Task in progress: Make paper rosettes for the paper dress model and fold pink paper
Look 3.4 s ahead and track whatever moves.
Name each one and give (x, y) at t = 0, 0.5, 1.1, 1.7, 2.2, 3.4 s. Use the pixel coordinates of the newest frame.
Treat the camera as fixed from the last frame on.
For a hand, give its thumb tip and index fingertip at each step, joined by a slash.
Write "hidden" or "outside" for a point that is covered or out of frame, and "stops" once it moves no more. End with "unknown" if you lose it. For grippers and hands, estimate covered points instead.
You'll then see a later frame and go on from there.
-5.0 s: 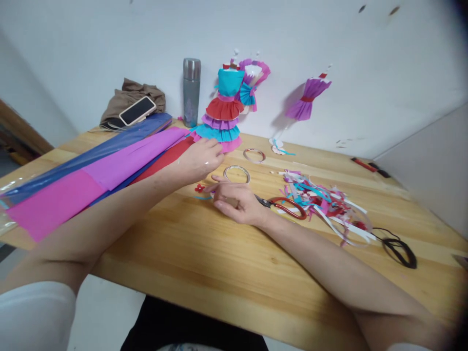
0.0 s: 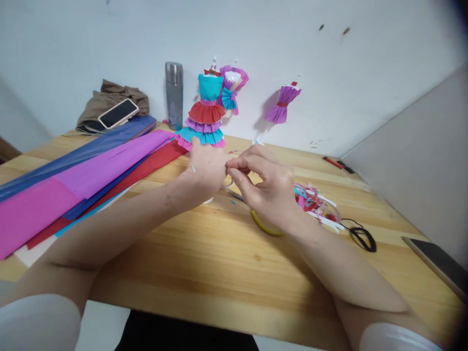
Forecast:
right hand: (232, 168)/(225, 175) (222, 179)/(210, 150) (240, 157)/(232, 161) (232, 169)/(228, 181) (233, 169)/(229, 179) (234, 167)/(230, 174)

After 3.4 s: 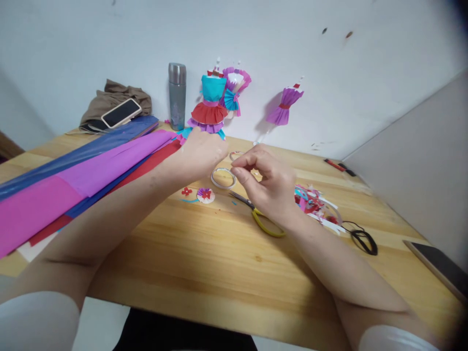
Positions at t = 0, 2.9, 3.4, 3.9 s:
right hand: (236, 167)/(232, 174) (229, 177)/(226, 186) (229, 182)/(226, 186) (230, 185)/(231, 189)

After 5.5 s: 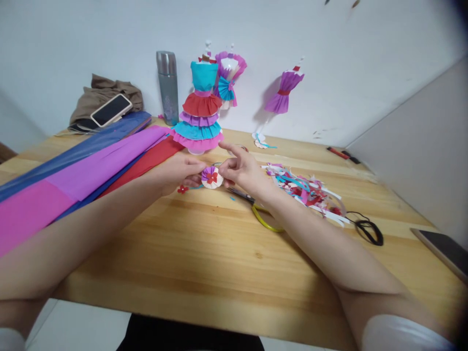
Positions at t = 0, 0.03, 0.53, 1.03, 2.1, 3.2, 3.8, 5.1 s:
right hand: (218, 174)/(214, 145) (219, 173)/(215, 143) (231, 154)/(226, 156) unknown

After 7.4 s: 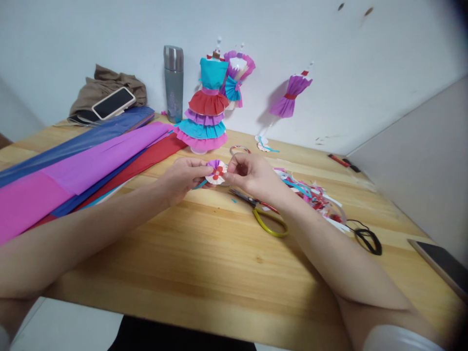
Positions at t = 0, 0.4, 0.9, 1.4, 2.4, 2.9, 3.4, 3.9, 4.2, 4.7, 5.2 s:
purple and white paper rosette: (216, 173) (216, 174) (217, 177) (217, 170) (206, 143) (212, 169) (222, 180) (221, 186) stops
small red paper flower: hidden hidden hidden (186, 190) (182, 187) (230, 173) (232, 176) (225, 184) (228, 179) (224, 185) (226, 183)
left hand: (221, 170)/(218, 175) (223, 171)/(214, 181) (224, 174)/(215, 182) (219, 172)/(217, 173) (201, 146)/(200, 148) (211, 169)/(213, 171) (223, 180)/(223, 184) (220, 182)/(223, 190) (218, 183)/(222, 191) stops
right hand: (220, 176)/(232, 177) (220, 176)/(231, 176) (214, 175)/(232, 181) (218, 165)/(233, 177) (187, 188)/(187, 192) (231, 175)/(237, 177) (234, 174)/(238, 179) (230, 184)/(233, 190) (231, 176)/(235, 180) (228, 183)/(231, 187) (228, 181)/(234, 184)

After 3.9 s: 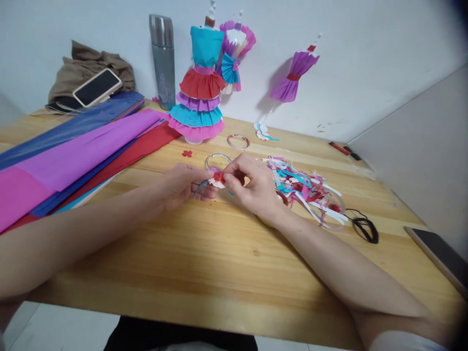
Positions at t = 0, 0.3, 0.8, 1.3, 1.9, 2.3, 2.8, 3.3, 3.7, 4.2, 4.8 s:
right hand: (226, 175)/(229, 182) (227, 167)/(231, 171) (223, 175)/(227, 179) (224, 172)/(230, 176) (225, 171)/(230, 176) (225, 179)/(223, 188) (228, 184)/(226, 187) (223, 178)/(227, 185) (224, 177)/(228, 184) (223, 179)/(224, 186) (224, 166)/(224, 179)

